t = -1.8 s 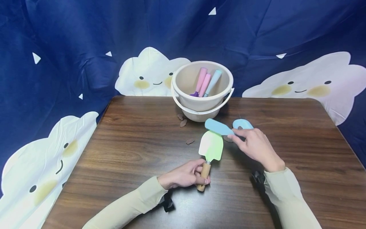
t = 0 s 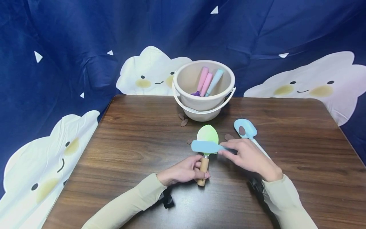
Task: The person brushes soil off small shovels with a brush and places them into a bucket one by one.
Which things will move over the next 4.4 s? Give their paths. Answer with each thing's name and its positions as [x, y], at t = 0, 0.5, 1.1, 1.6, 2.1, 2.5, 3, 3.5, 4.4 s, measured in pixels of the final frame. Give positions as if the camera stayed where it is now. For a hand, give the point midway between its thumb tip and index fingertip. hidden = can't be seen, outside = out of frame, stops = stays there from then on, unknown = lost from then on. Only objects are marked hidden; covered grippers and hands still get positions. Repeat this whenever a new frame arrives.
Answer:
green shovel with wooden handle: [206, 156] [207, 156] [206, 157] [207, 155] [206, 148] [206, 121] [199, 103] [199, 103] [214, 92]
blue brush: [216, 148] [222, 139] [218, 150] [224, 143] [239, 131] [237, 133] [237, 132] [237, 133] [245, 132]
left hand: [213, 172] [211, 176] [213, 172] [211, 174] [210, 168] [212, 139] [208, 115] [206, 110] [208, 115]
right hand: [223, 149] [229, 141] [225, 150] [230, 144] [244, 132] [242, 135] [242, 134] [242, 135] [251, 133]

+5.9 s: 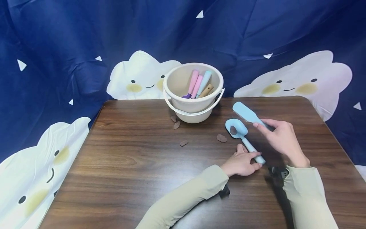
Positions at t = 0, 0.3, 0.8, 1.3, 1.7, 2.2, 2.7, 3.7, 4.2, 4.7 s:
blue brush: [255, 120] [255, 120] [255, 122] [254, 123] [253, 124] [245, 127] [223, 142] [214, 147] [212, 145] [211, 142]
light blue shovel with pale handle: [243, 139] [245, 138] [244, 139] [244, 144] [245, 148] [223, 155] [199, 153] [194, 155] [193, 157] [191, 157]
left hand: [266, 158] [261, 160] [253, 156] [251, 155] [253, 166] [235, 174] [216, 174] [211, 176] stops
right hand: [260, 122] [260, 123] [261, 124] [260, 125] [258, 125] [250, 129] [228, 145] [219, 148] [218, 146] [218, 142]

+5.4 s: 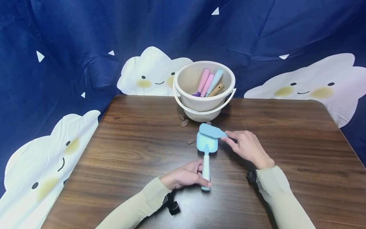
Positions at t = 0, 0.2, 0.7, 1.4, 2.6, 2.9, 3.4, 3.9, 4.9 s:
blue brush: [221, 134] [225, 131] [219, 146] [223, 133] [227, 133] [228, 132] [226, 147] [231, 134] [221, 144]
right hand: [229, 135] [231, 133] [225, 148] [230, 134] [232, 135] [233, 133] [231, 149] [238, 135] [228, 144]

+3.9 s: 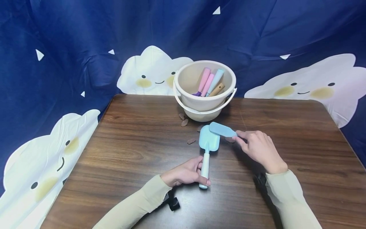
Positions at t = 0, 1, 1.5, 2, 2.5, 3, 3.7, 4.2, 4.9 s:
blue brush: [232, 134] [221, 144] [231, 132] [228, 147] [233, 137] [233, 136] [232, 142] [233, 134] [225, 146]
right hand: [239, 135] [229, 144] [237, 134] [233, 150] [239, 140] [239, 139] [239, 143] [239, 137] [232, 147]

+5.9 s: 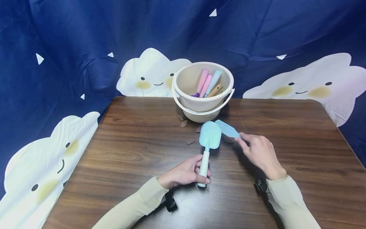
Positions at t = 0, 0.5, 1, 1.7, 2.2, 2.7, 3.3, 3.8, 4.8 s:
blue brush: [236, 134] [242, 134] [244, 132] [230, 136] [220, 148] [231, 132] [214, 147] [213, 145] [222, 142]
light blue shovel with pale handle: [207, 151] [199, 147] [204, 146] [207, 154] [203, 151] [204, 152] [204, 153] [204, 152] [205, 149]
left hand: [213, 174] [207, 167] [207, 162] [211, 172] [211, 170] [210, 173] [212, 169] [210, 170] [214, 168]
right hand: [242, 136] [248, 135] [251, 134] [236, 138] [227, 149] [238, 134] [220, 148] [219, 146] [229, 144]

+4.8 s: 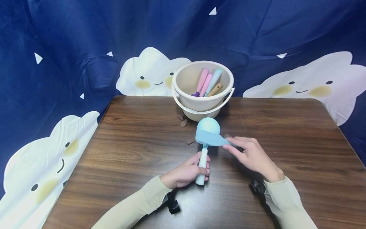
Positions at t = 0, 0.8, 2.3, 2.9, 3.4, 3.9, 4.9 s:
blue brush: [222, 141] [233, 128] [229, 128] [220, 147] [226, 137] [219, 134] [215, 141]
right hand: [229, 143] [238, 131] [234, 130] [226, 150] [232, 139] [225, 137] [222, 142]

